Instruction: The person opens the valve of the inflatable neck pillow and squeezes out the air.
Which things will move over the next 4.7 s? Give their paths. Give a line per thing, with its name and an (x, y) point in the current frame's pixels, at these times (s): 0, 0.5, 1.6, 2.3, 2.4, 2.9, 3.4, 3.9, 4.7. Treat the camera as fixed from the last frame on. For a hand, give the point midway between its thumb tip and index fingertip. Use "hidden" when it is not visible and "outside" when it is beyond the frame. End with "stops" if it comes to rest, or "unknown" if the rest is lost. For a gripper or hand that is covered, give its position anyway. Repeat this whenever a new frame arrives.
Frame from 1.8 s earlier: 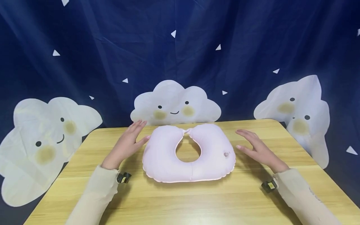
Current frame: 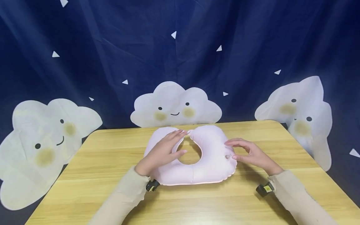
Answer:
left hand: (185, 142) (200, 145) (220, 154) (223, 158) stops
right hand: (229, 152) (229, 154) (228, 158) (227, 159) stops

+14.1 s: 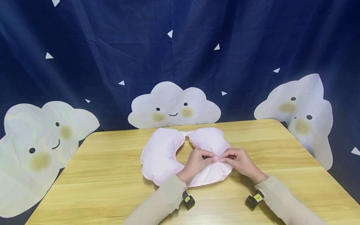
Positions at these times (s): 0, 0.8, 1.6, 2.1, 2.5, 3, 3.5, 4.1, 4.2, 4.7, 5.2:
left hand: (217, 159) (216, 161) (216, 163) (216, 164) (216, 163) (216, 161) (195, 145) (157, 130) (156, 130) (160, 132) (166, 136)

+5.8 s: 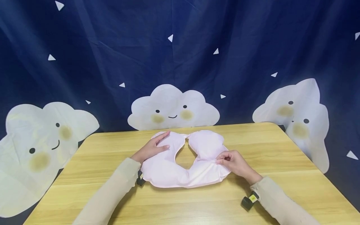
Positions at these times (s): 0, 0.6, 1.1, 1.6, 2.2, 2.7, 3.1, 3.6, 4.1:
left hand: (168, 139) (169, 143) (169, 144) (169, 146) stops

